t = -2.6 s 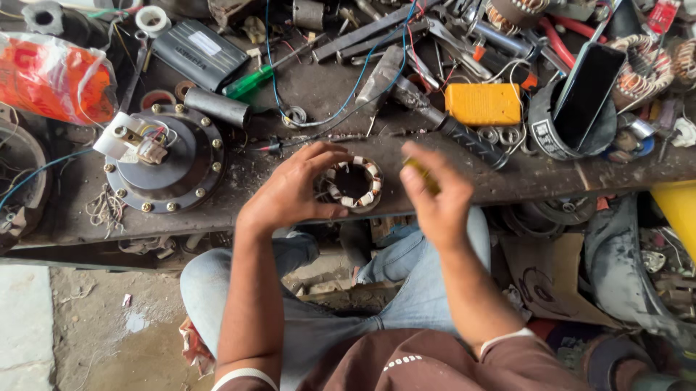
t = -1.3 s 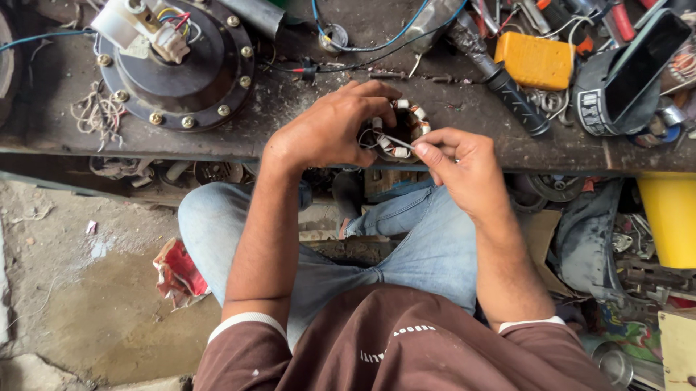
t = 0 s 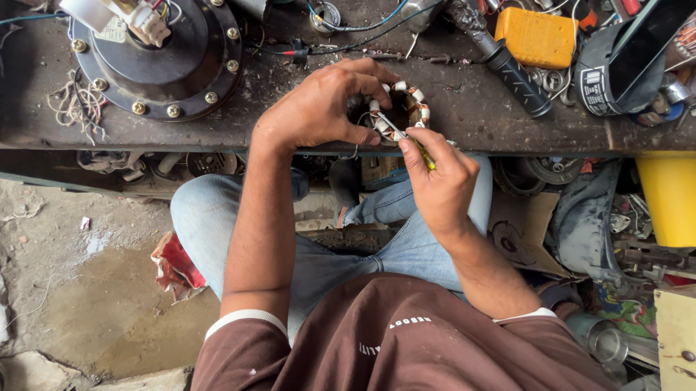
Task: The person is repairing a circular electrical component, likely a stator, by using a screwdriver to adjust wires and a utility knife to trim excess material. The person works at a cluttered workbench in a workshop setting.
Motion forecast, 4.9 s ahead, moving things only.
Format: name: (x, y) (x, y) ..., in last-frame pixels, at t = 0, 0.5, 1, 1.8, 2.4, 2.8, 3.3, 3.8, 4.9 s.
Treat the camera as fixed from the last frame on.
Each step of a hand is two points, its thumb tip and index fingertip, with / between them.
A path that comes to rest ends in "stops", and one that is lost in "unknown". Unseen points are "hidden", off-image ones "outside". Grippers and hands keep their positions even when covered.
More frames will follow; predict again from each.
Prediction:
small ring stator with white-wrapped copper coils: (396, 112) (396, 110) (393, 110) (399, 100) (402, 79) (400, 82) (397, 82) (398, 82) (406, 68)
yellow-handled screwdriver: (418, 147) (416, 146) (429, 153) (486, 89) (494, 93) (437, 121) (423, 120) (425, 121) (452, 101)
left hand: (374, 143)/(385, 106) (374, 145)/(379, 105) (377, 150)/(377, 116) (398, 142)/(385, 106) (410, 73)/(394, 50) (404, 71)/(406, 43) (401, 68)/(404, 40) (401, 69)/(405, 40) (400, 63)/(408, 46)
right hand: (401, 141)/(411, 130) (402, 143)/(420, 133) (419, 150)/(429, 138) (475, 89)/(491, 74) (484, 99)/(502, 94) (436, 132)/(447, 119) (415, 134)/(426, 120) (418, 133)/(429, 120) (454, 113)/(457, 97)

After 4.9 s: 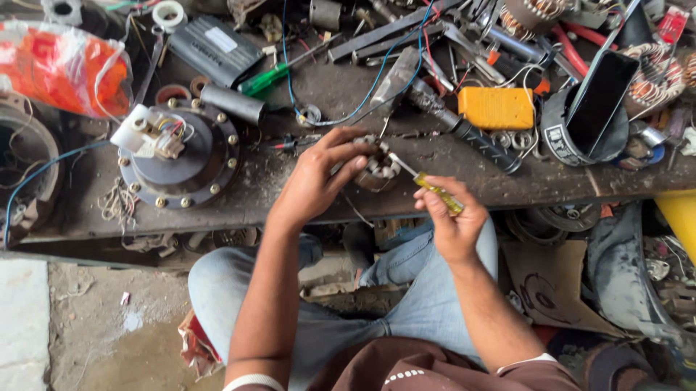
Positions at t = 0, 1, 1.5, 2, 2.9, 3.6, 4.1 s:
yellow-handled screwdriver: (423, 181) (402, 64) (403, 69) (404, 66) (407, 67) (405, 69) (399, 71)
left hand: (367, 161)/(373, 147) (351, 183)/(344, 176) (351, 191)/(345, 183) (354, 189)/(349, 186) (356, 188)/(349, 180) (382, 203)/(382, 173) (362, 207)/(347, 137)
right hand: (427, 191)/(427, 178) (399, 76)/(400, 60) (397, 77)/(399, 63) (400, 73)/(401, 60) (403, 72)/(404, 60) (401, 72)/(403, 62) (395, 75)/(397, 65)

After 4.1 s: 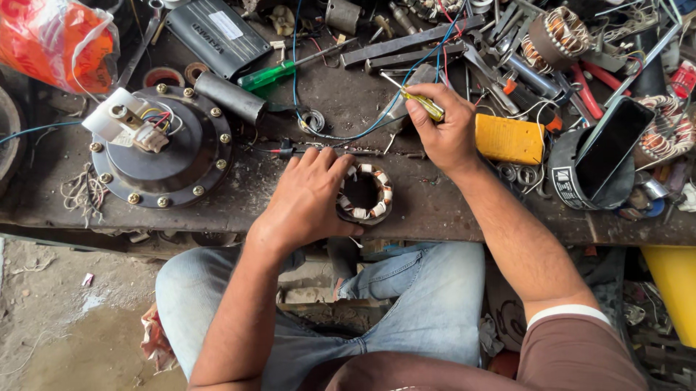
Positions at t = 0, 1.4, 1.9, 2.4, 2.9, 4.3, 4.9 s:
small ring stator with white-wrapped copper coils: (363, 193) (361, 182) (358, 180) (354, 188) (357, 190) (347, 188) (341, 193)
yellow-handled screwdriver: (413, 98) (439, 86) (459, 125) (393, 172) (390, 169) (359, 183) (365, 195)
left hand: (355, 234)/(349, 159) (380, 221)/(364, 141) (374, 217)/(364, 142) (369, 227)/(366, 146) (365, 229)/(365, 151) (340, 190)/(336, 177) (320, 192)/(311, 179)
right hand: (408, 101)/(411, 91) (428, 86)/(427, 78) (433, 148)/(436, 136) (372, 191)/(376, 188) (383, 191)/(386, 187) (327, 214)/(346, 184) (328, 216)/(345, 197)

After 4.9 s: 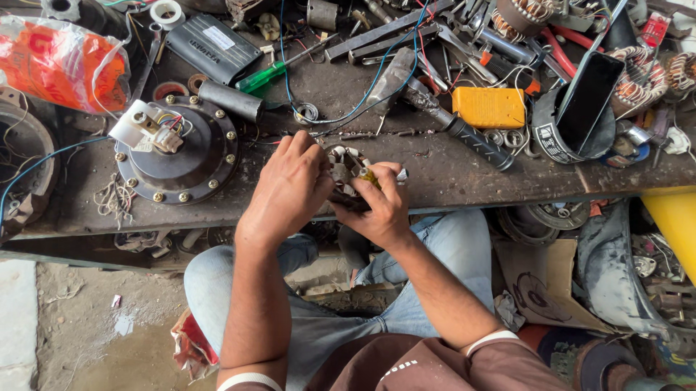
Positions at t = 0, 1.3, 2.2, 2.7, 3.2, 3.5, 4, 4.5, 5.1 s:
yellow-handled screwdriver: (369, 177) (377, 220) (372, 222) (359, 205) (379, 200) (372, 200) (373, 202) (390, 193) (423, 157)
left hand: (327, 178)/(317, 167) (329, 189)/(326, 179) (330, 194)/(329, 186) (342, 173)/(340, 160) (340, 175)/(338, 167) (338, 175)/(337, 167) (338, 172)/(336, 165) (333, 190)/(335, 180) (335, 189)/(332, 182)
right hand: (336, 202)/(351, 181) (370, 221)/(374, 206) (363, 219)/(363, 204) (361, 215)/(358, 199) (365, 203)/(361, 190) (371, 203)/(364, 193) (381, 192)/(371, 190) (394, 195)/(391, 191) (423, 161)/(424, 156)

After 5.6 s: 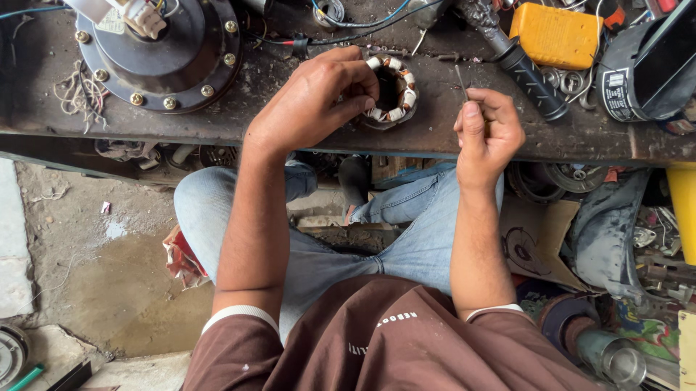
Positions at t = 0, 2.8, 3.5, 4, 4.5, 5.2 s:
small ring stator with white-wrapped copper coils: (386, 91) (392, 82) (403, 82) stops
yellow-handled screwdriver: (467, 99) hidden (406, 17) (405, 17) (406, 19) (423, 5)
left hand: (371, 105)/(365, 95) (371, 110)/(374, 92) (385, 107)/(381, 99) (380, 108)/(375, 99) (384, 110)/(382, 97) (376, 105)/(377, 94)

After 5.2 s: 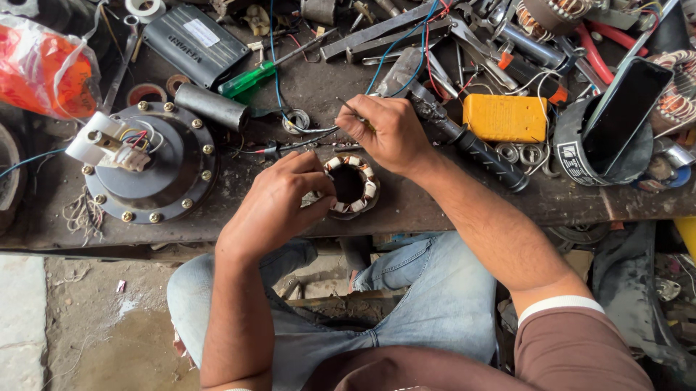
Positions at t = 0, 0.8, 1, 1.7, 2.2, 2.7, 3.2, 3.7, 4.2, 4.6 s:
yellow-handled screwdriver: (360, 118) (384, 225) (371, 232) (368, 236) (369, 237) (369, 237) (365, 237) (362, 237) (374, 213) (377, 140)
right hand: (336, 121)/(350, 120) (373, 225)/(377, 205) (364, 235)/(363, 217) (361, 237)/(358, 222) (361, 237)/(358, 221) (361, 238)/(359, 223) (360, 238)/(354, 222) (356, 237)/(347, 223) (370, 217)/(371, 202) (381, 147)/(380, 130)

